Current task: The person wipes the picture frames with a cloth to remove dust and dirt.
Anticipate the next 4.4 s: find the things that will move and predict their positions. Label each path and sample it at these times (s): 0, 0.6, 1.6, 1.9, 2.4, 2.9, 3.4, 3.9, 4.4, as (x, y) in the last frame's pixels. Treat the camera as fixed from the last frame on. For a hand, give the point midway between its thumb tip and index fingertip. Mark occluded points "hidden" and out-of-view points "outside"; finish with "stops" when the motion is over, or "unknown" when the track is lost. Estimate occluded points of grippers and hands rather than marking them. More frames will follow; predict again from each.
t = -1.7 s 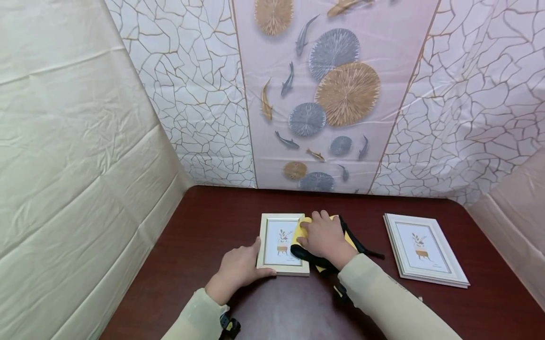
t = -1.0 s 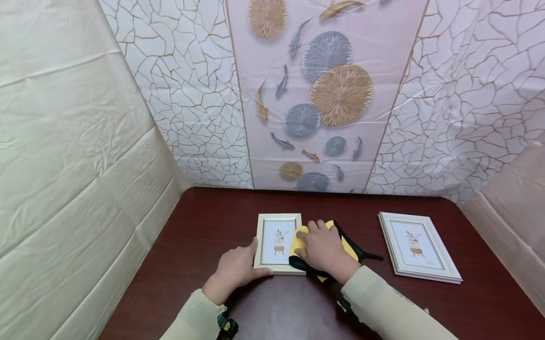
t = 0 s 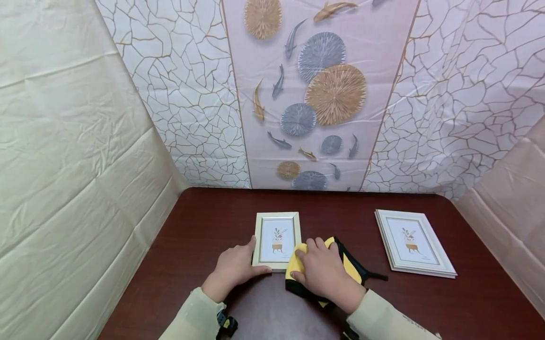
yellow cloth with black trim: (324, 270) (324, 282) (323, 287) (323, 287) (323, 287) (318, 288) (318, 287) (319, 288) (328, 288)
right hand: (299, 263) (298, 275) (299, 278) (298, 278) (299, 277) (305, 266) (337, 289) (339, 292) (354, 282)

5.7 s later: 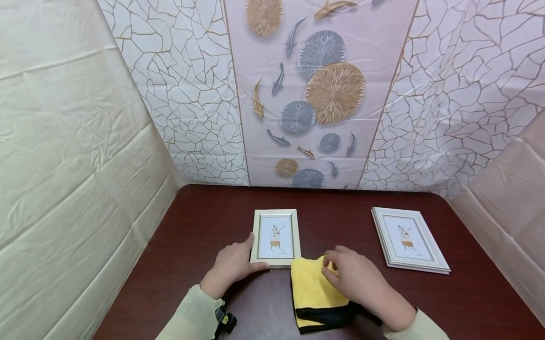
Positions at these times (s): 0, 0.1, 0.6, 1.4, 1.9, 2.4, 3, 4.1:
yellow cloth with black trim: (324, 292) (324, 293) (319, 295) (303, 271) (301, 268) (301, 267) (300, 264) (298, 245)
right hand: (327, 271) (316, 262) (305, 267) (295, 243) (290, 258) (288, 258) (288, 253) (286, 236)

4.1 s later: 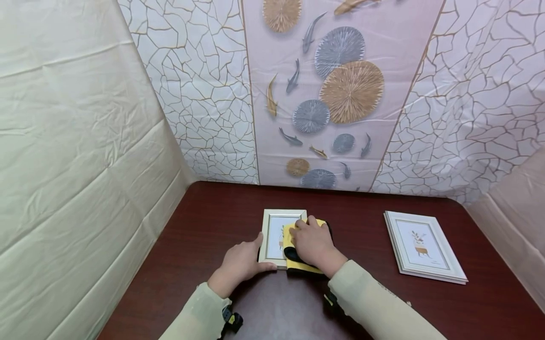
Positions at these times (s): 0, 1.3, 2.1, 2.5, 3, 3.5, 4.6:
yellow cloth with black trim: (307, 246) (305, 239) (301, 241) (297, 240) (295, 239) (295, 239) (294, 253)
right hand: (296, 237) (293, 229) (287, 229) (283, 229) (280, 227) (279, 226) (278, 241)

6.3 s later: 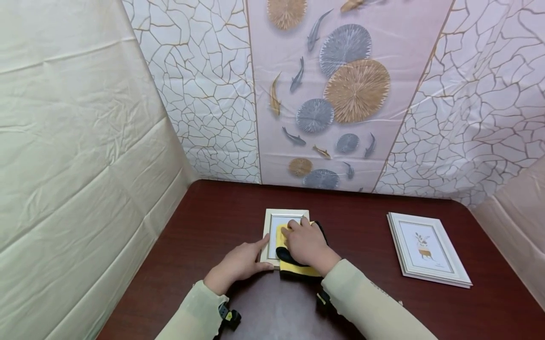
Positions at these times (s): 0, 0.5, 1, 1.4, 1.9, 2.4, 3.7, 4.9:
yellow cloth with black trim: (302, 249) (304, 239) (306, 244) (306, 255) (307, 271) (304, 277) (302, 278) (315, 284)
right hand: (288, 236) (292, 226) (293, 231) (293, 240) (294, 253) (287, 261) (283, 264) (300, 266)

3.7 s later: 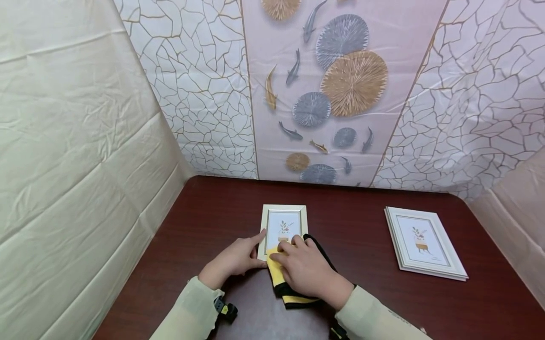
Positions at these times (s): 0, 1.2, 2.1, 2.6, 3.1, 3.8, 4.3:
yellow cloth with black trim: (299, 274) (312, 279) (328, 286) (336, 288) stops
right hand: (281, 260) (297, 262) (315, 264) (323, 266) (324, 270) stops

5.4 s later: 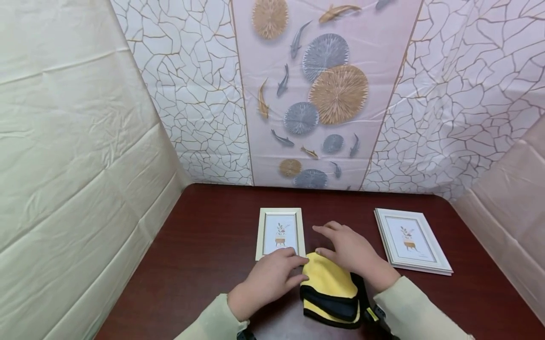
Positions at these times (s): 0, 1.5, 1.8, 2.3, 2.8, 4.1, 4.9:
yellow cloth with black trim: (330, 289) (329, 299) (320, 303) (289, 302) (282, 300) (282, 295) (280, 299)
cream picture frame with plant print: (280, 234) (280, 234) (280, 234) (278, 236) (278, 234) (306, 230) (306, 230)
left hand: (313, 269) (328, 312) (318, 321) (291, 310) (300, 294) (294, 293) (290, 288)
right hand: (319, 239) (322, 238) (320, 241) (305, 247) (301, 251) (328, 245) (328, 245)

